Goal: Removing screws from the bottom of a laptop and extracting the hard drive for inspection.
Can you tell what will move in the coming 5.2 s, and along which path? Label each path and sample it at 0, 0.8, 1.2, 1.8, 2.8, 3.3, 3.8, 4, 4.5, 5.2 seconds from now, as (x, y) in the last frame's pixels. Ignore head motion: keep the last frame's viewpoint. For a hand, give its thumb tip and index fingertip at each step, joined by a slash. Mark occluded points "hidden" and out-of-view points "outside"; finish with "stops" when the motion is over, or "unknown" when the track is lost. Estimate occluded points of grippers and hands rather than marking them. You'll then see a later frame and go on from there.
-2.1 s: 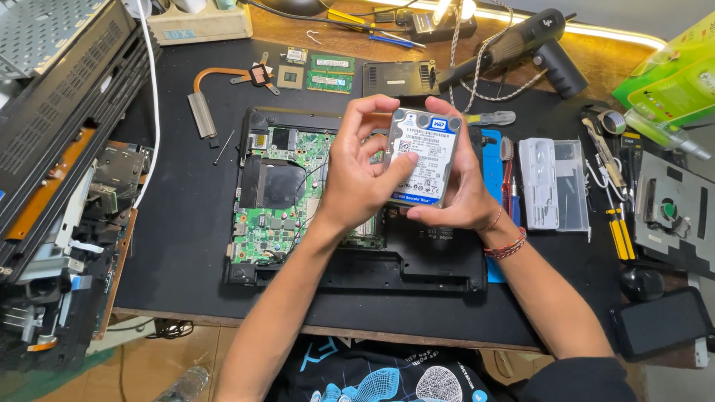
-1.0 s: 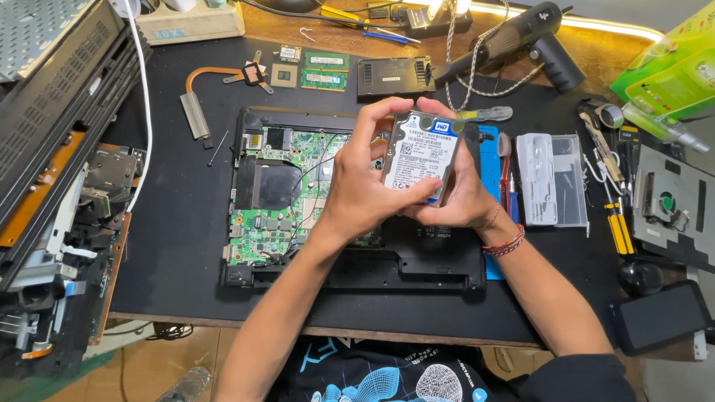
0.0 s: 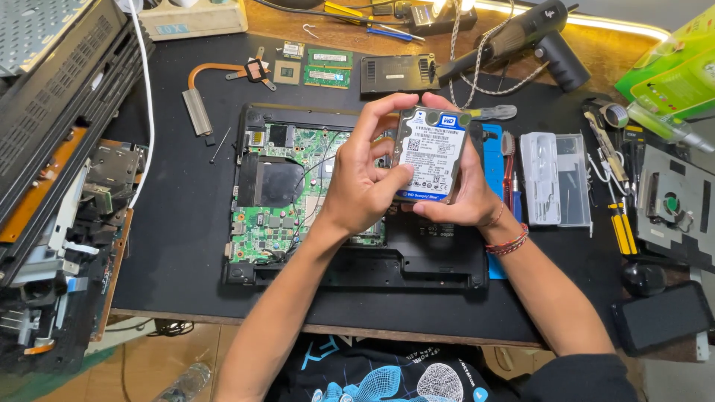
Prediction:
WD laptop hard drive: (429, 155) (410, 132) (410, 145) (413, 147) (411, 146) (422, 150) (430, 150) (432, 151) (412, 160) (405, 157)
left hand: (405, 167)/(410, 97) (375, 140)/(374, 76) (377, 136)/(382, 88) (381, 137)/(387, 91) (378, 134)/(380, 90) (392, 134)/(383, 88) (405, 140)/(385, 102) (412, 142)/(395, 104) (412, 155)/(426, 102) (371, 122)/(447, 155)
right hand: (414, 204)/(444, 88) (414, 185)/(471, 90) (419, 192)/(412, 154) (435, 177)/(427, 140) (419, 185)/(405, 156) (425, 248)/(454, 85) (415, 217)/(454, 102) (424, 218)/(458, 99) (390, 212)/(430, 106) (392, 213)/(431, 100)

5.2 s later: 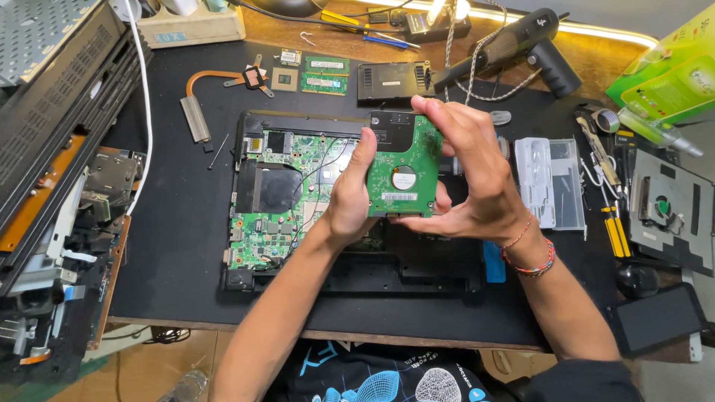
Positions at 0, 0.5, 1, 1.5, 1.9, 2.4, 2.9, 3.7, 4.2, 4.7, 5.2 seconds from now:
WD laptop hard drive: (404, 164) (404, 164) (406, 170) (429, 180) (436, 156) (443, 169) (429, 158) (428, 162) (429, 163) (418, 158) (420, 159)
left hand: (370, 130)/(445, 162) (368, 131)/(448, 161) (374, 136)/(441, 152) (356, 124)/(438, 179) (400, 148)/(410, 112) (403, 153)/(417, 125) (396, 146)/(403, 141) (392, 152)/(393, 150) (393, 153)/(394, 151) (377, 145)/(381, 140) (379, 145)/(393, 138)
right hand: (392, 220)/(430, 109) (391, 225)/(430, 109) (393, 232)/(429, 118) (413, 186)/(427, 139) (445, 159)/(450, 118) (452, 169)/(457, 124) (431, 166)/(453, 128) (433, 187)/(428, 155) (446, 184)/(439, 159) (475, 173)/(452, 164) (456, 186)/(443, 184)

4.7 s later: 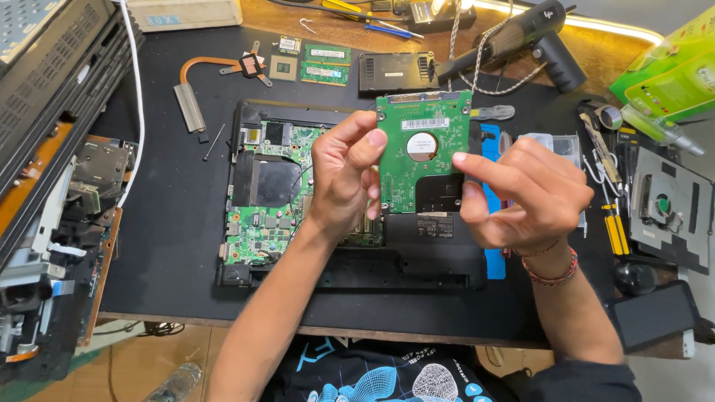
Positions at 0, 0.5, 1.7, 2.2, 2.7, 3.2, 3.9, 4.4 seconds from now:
WD laptop hard drive: (423, 152) (425, 153) (427, 143) (429, 125) (454, 131) (460, 143) stops
left hand: (381, 138)/(385, 133) (383, 138)/(398, 131) (388, 127)/(394, 136) (383, 122)/(403, 85) (419, 152)/(412, 113) (427, 170)/(422, 124) (421, 169)/(421, 116) (421, 167)/(421, 117)
right hand: (483, 168)/(459, 159) (464, 182)/(450, 180) (464, 164)/(469, 111) (463, 125)/(467, 116) (478, 146)/(477, 116) (488, 130)/(513, 74) (491, 130)/(526, 76) (492, 132)/(523, 78)

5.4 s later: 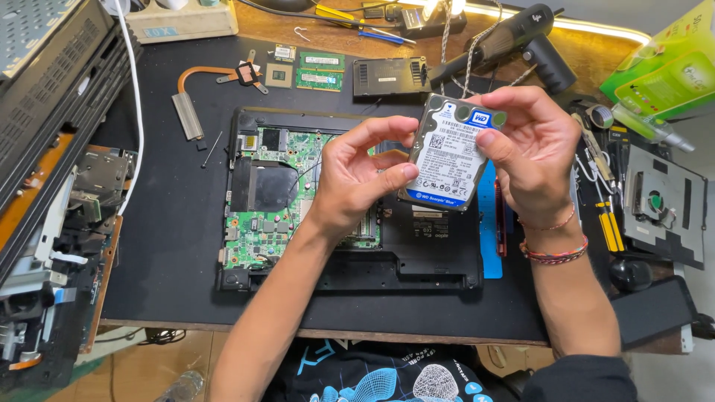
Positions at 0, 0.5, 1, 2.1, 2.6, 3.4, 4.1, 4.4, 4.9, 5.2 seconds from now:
WD laptop hard drive: (451, 152) (452, 152) (449, 152) (394, 148) (300, 159) (321, 115) (376, 92) (444, 90) (381, 52) (378, 59)
black plastic drive bay cover: (390, 76) (390, 76) (390, 76) (390, 76) (390, 76) (389, 77) (450, 44) (502, 60) (462, 55) (429, 55)
left hand: (414, 172)/(413, 127) (413, 171)/(409, 131) (412, 167)/(406, 134) (385, 190)/(371, 123) (284, 183)/(259, 113) (298, 110)/(293, 89) (351, 96)/(346, 76) (410, 94)/(403, 69) (360, 69)/(351, 46) (358, 82)/(356, 58)
right hand: (479, 135)/(487, 101) (479, 132)/(488, 102) (477, 130)/(483, 105) (420, 133)/(425, 97) (319, 178)/(312, 119) (410, 109)/(410, 89) (485, 67)/(488, 57) (538, 83)/(541, 69) (492, 81)/(501, 57) (454, 80)/(462, 54)

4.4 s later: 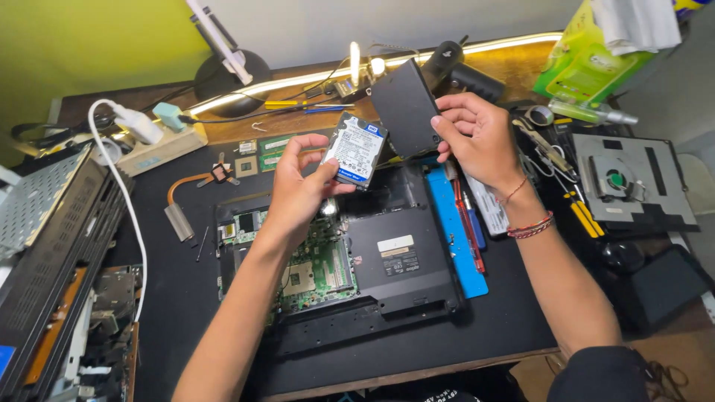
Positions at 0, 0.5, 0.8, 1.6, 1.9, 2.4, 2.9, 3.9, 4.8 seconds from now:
WD laptop hard drive: (356, 150) (308, 131) (311, 135) (337, 140) (331, 142) stops
black plastic drive bay cover: (406, 108) (372, 113) (349, 119) (374, 121) (340, 129) (177, 239) (161, 285) (174, 311) (174, 311)
left hand: (330, 161)/(323, 142) (296, 148)/(285, 132) (301, 157)/(294, 138) (311, 136)/(325, 126) (288, 135)/(291, 123) (158, 260)/(140, 232) (143, 311)/(122, 291) (249, 253)/(238, 231) (306, 218)/(303, 195)
right hand: (434, 120)/(436, 107) (398, 130)/(400, 108) (371, 136)/(371, 114) (398, 136)/(394, 111) (366, 144)/(362, 116) (192, 277)/(180, 196) (178, 294)/(189, 266) (293, 206)/(275, 194) (346, 235)/(347, 218)

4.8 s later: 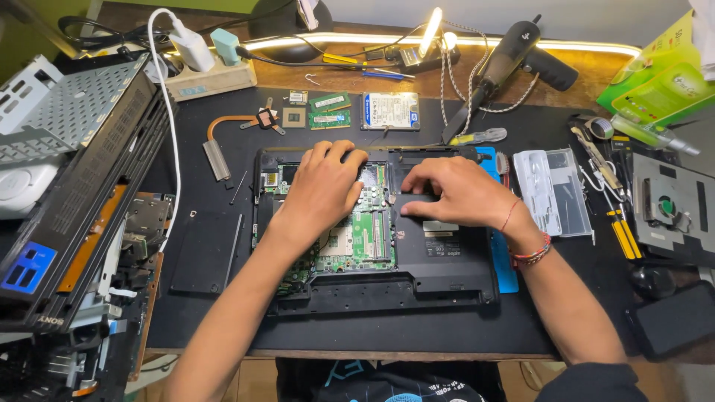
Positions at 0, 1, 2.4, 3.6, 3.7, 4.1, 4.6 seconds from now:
left hand: (358, 184)/(359, 159) (391, 213)/(402, 198) (398, 206)/(413, 197) (463, 265)/(481, 224) (482, 247)/(505, 218) (524, 243)/(540, 226) (515, 241)/(523, 225)
right hand: (407, 208)/(406, 191) (440, 190)/(429, 191) (461, 201)/(446, 191) (550, 201)/(541, 186) (571, 207)/(562, 188) (597, 225)/(594, 220) (550, 239)/(557, 245)

